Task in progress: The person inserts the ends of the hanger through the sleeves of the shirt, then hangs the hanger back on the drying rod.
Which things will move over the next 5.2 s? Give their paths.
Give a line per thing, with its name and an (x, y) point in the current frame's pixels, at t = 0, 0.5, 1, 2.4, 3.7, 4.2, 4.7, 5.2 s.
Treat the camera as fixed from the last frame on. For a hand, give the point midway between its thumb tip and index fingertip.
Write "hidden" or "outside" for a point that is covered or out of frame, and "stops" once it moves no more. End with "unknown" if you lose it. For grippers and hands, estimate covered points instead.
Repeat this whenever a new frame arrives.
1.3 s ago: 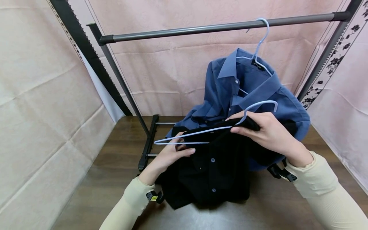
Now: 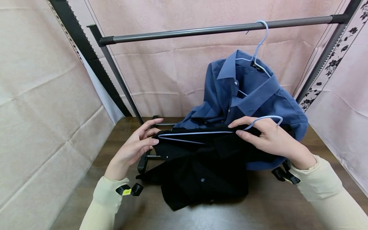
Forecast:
black button-up shirt: (206, 166) (204, 163) (205, 163) (205, 158) (204, 159) (201, 157) (200, 154) (201, 153)
light blue hanger: (243, 130) (240, 128) (235, 129) (236, 129) (204, 120) (191, 113) (182, 109) (180, 108)
left hand: (159, 130) (161, 132) (179, 137) (177, 123) (176, 129) (164, 128) (156, 124) (155, 125)
right hand: (233, 131) (228, 127) (224, 128) (225, 129) (228, 124) (239, 121) (249, 121) (246, 125)

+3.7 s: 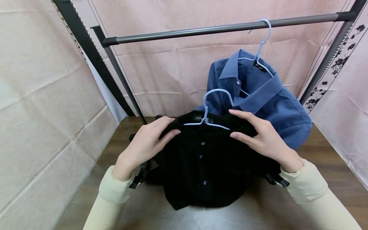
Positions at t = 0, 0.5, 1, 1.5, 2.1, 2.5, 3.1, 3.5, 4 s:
black button-up shirt: (205, 158) (202, 156) (201, 153) (202, 153) (206, 155) (204, 155) (199, 152) (193, 139) (187, 111)
light blue hanger: (205, 120) (193, 113) (183, 109) (182, 107) (182, 110) (177, 110) (171, 108) (154, 89) (111, 62)
left hand: (178, 129) (166, 128) (158, 124) (157, 125) (153, 138) (148, 143) (141, 141) (128, 134) (111, 122)
right hand: (230, 124) (241, 121) (250, 121) (248, 125) (256, 119) (255, 118) (246, 117) (222, 147) (246, 103)

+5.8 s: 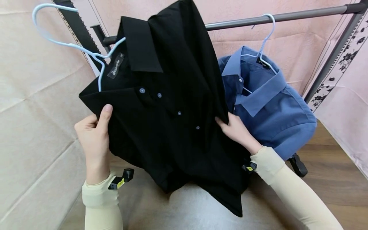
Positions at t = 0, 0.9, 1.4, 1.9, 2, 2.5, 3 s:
black button-up shirt: (175, 111) (177, 117) (177, 120) (184, 121) (186, 121) (196, 125) (208, 131)
light blue hanger: (99, 57) (124, 63) (140, 66) (157, 57) (161, 56) (184, 60) (197, 61)
left hand: (101, 121) (115, 122) (126, 117) (143, 102) (146, 101) (172, 92) (196, 91)
right hand: (215, 116) (219, 93) (215, 100) (214, 104) stops

